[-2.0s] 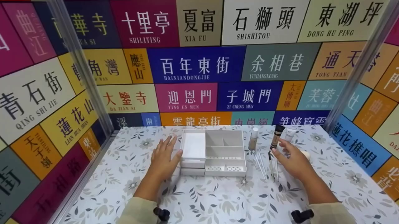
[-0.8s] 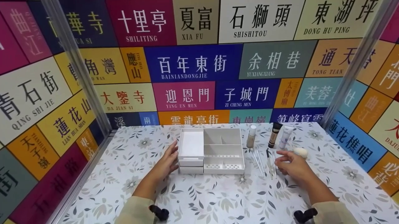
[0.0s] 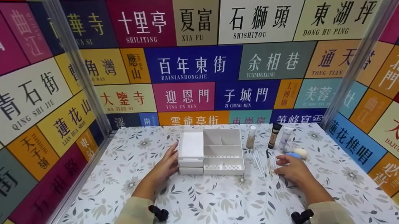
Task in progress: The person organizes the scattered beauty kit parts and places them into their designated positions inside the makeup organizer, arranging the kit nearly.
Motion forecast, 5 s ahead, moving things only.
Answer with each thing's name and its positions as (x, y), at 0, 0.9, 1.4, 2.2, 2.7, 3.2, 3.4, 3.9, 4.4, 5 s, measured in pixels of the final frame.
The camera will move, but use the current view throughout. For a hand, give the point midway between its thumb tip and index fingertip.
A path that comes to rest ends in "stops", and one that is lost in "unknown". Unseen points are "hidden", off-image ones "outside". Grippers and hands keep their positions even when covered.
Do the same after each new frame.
white makeup pencil: (276, 164) (277, 164) (273, 157) (246, 152) (223, 140) (207, 137) (200, 138) (190, 140) (188, 141) (183, 144)
right hand: (279, 162) (282, 161) (277, 155) (250, 145) (226, 135) (210, 131) (204, 131) (194, 131) (193, 135) (194, 131)

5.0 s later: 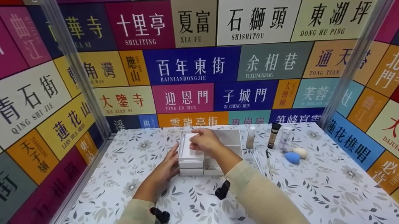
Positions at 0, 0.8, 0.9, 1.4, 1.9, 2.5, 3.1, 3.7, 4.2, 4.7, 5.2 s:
right hand: (194, 132) (220, 135) (225, 136) (252, 139) (263, 139) (273, 143) (275, 151) (272, 157) stops

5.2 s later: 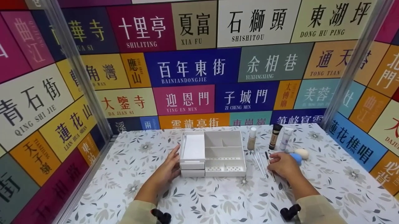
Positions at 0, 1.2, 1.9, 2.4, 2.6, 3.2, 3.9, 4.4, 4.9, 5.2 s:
thin brush with black tip: (271, 166) (265, 158) (250, 155) (229, 149) (219, 147) (201, 142) (195, 143) (186, 147) stops
right hand: (273, 160) (267, 148) (254, 146) (233, 140) (223, 137) (205, 132) (199, 132) (199, 131) (207, 133) (220, 135)

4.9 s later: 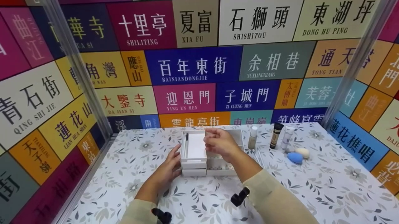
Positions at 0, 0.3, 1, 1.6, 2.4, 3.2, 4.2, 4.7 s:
right hand: (208, 132) (221, 134) (242, 138) (264, 138) (269, 148) (267, 155) stops

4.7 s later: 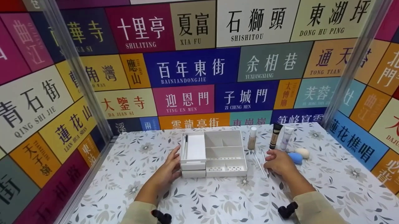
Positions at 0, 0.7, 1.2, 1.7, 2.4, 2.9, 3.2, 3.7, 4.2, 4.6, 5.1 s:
slim white makeup brush: (264, 161) (266, 158) (263, 155) (253, 153) (223, 146) (203, 142) (198, 143) (193, 147) (189, 148) stops
right hand: (269, 157) (270, 152) (265, 149) (254, 146) (225, 139) (207, 136) (201, 135) (200, 135) (202, 133) (213, 134) (230, 137)

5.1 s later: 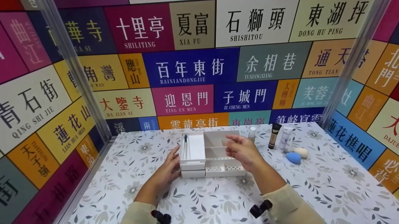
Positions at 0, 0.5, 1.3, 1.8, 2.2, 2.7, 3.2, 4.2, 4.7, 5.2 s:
slim white makeup brush: (257, 163) (257, 163) (257, 163) (257, 163) (257, 163) (259, 165) (260, 164) (258, 156) (251, 155) (235, 151)
right hand: (229, 137) (243, 137) (261, 142) (264, 151) (262, 156) (261, 159) (263, 158) (260, 149) (253, 144) (237, 143)

